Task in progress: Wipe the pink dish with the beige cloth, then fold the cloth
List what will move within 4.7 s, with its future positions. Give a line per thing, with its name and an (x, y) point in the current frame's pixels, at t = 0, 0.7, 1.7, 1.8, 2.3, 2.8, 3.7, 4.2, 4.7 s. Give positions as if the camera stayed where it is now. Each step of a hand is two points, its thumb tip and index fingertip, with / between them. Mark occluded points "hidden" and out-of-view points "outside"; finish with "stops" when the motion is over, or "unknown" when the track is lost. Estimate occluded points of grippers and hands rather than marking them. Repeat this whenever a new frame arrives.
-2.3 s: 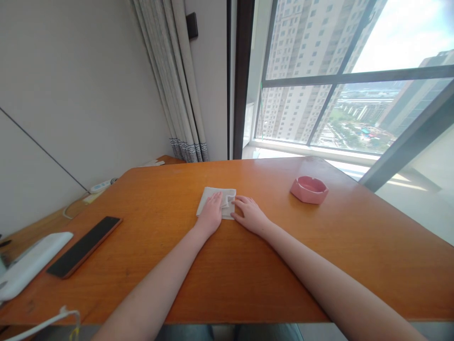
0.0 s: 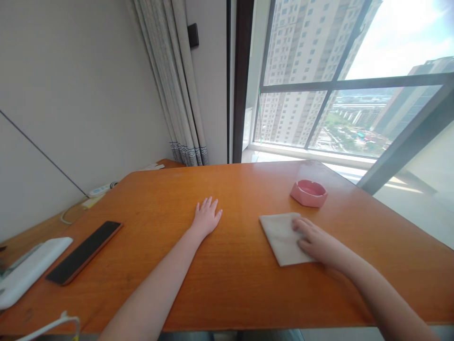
beige cloth: (288, 238) (349, 237) stops
pink dish: (309, 193) (309, 193) (309, 193) (309, 193) (309, 193) (309, 193) (306, 191) (239, 196) (169, 188)
left hand: (220, 211)/(216, 201) (220, 210)/(220, 202) (226, 209)/(231, 204) (227, 208)/(231, 205) (226, 208)/(231, 205) (227, 208)/(232, 205) (230, 207)/(232, 208) (242, 213)/(246, 206) (180, 197)/(176, 196)
right hand: (302, 242)/(292, 233) (286, 217)/(279, 212) (227, 205)/(221, 201) (227, 206)/(221, 201) (227, 205)/(220, 201) (226, 206)/(220, 200) (294, 196)/(301, 197) (242, 212)/(242, 209) (246, 205)/(245, 191)

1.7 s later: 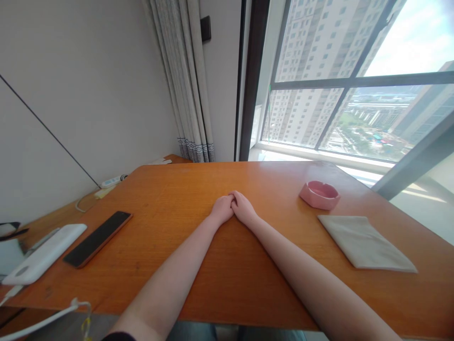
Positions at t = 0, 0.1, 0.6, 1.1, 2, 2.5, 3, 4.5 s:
beige cloth: (363, 242) (363, 242) (363, 242) (363, 242) (363, 242) (363, 242) (363, 242) (229, 227)
pink dish: (320, 195) (320, 195) (320, 195) (320, 195) (316, 192) (247, 193) (177, 181) (165, 193)
left hand: (233, 206)/(238, 202) (233, 205)/(237, 202) (233, 205)/(237, 202) (233, 205)/(238, 202) (236, 204)/(238, 205) (249, 211)/(253, 204) (187, 192)/(183, 190) (234, 220)/(234, 214)
right hand: (233, 202)/(227, 198) (233, 203)/(227, 198) (233, 202)/(227, 198) (233, 203)/(227, 197) (303, 197)/(310, 199) (249, 209)/(249, 207) (254, 203)/(253, 189) (238, 207)/(229, 208)

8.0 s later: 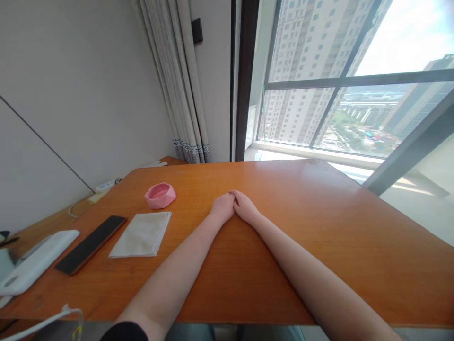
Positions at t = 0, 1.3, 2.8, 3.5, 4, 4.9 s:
beige cloth: (143, 235) (143, 235) (151, 236) (236, 190) (236, 197) (227, 202)
pink dish: (160, 195) (234, 195) (233, 201) (232, 214) (228, 205) (221, 193)
left hand: (232, 201)/(235, 198) (245, 206)/(238, 207) (154, 223)/(149, 220) (227, 180)/(227, 176) unknown
right hand: (232, 200)/(227, 193) (244, 188)/(237, 185) (243, 191)/(237, 189) (249, 177)/(238, 184) (235, 207)/(231, 206) (228, 207)/(227, 211)

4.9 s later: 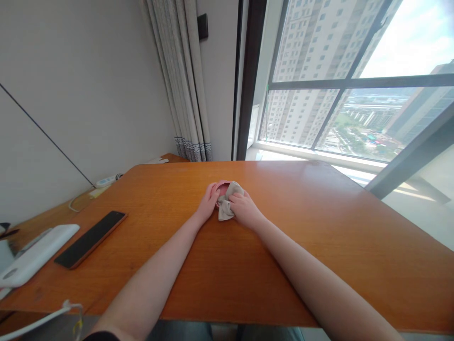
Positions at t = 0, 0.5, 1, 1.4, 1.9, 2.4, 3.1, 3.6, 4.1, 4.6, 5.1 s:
beige cloth: (229, 201) (229, 195) (228, 198) (229, 200) (229, 200) (228, 198) (229, 197) (229, 199) (227, 200) (228, 195) (223, 193)
left hand: (219, 189)/(220, 184) (219, 193)/(215, 185) (218, 192)/(214, 183) (216, 195)/(217, 187) (217, 195)/(217, 188) (218, 194)/(214, 193) (220, 194)/(215, 180) (220, 191)/(214, 178) (219, 191)/(214, 180) (214, 189)/(213, 185) unknown
right hand: (229, 206)/(228, 210) (224, 205)/(223, 206) (225, 204)/(222, 205) (226, 203)/(224, 205) (226, 204)/(226, 206) (225, 202)/(225, 204) (228, 202)/(226, 204) (226, 203)/(223, 203) (225, 206)/(221, 205) (231, 204)/(223, 197) (227, 209)/(217, 195)

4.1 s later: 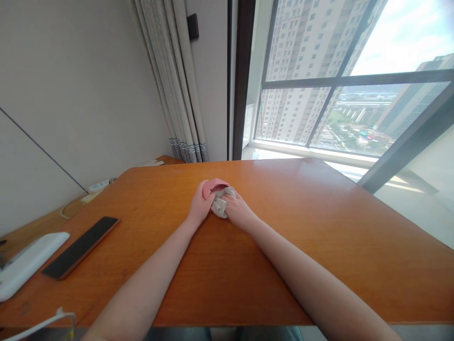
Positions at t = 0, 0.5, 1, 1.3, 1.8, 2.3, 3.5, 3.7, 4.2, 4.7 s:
beige cloth: (221, 202) (222, 197) (219, 195) (222, 193) (226, 189) (231, 190) (230, 189) (227, 189) (230, 190) (228, 186)
pink dish: (214, 188) (214, 186) (215, 191) (217, 195) (219, 200) hidden (223, 203) (219, 200) (224, 205) (217, 195)
right hand: (220, 207)/(216, 207) (226, 205)/(218, 198) (222, 210)/(212, 196) (220, 206)/(215, 190) (227, 198)/(223, 186) (234, 192)/(231, 188) (233, 195)/(228, 185) (226, 200)/(222, 186) (235, 196)/(227, 186) (229, 194)/(229, 183)

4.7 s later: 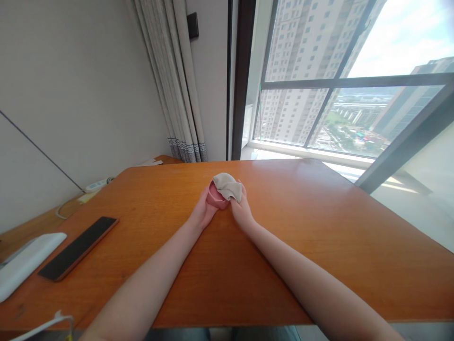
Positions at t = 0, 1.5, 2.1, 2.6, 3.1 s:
beige cloth: (228, 187) (224, 192) (233, 190) (237, 185) (245, 182)
pink dish: (217, 195) (218, 207) (218, 198) (224, 203) (229, 196)
left hand: (211, 186)/(218, 180) (212, 189)/(220, 188) (209, 187)/(218, 185) (216, 191)/(223, 189) (222, 193)/(228, 190)
right hand: (229, 194)/(229, 183) (226, 200)/(219, 193) (231, 194)/(230, 180) (237, 186)/(228, 184) (243, 186)/(237, 176)

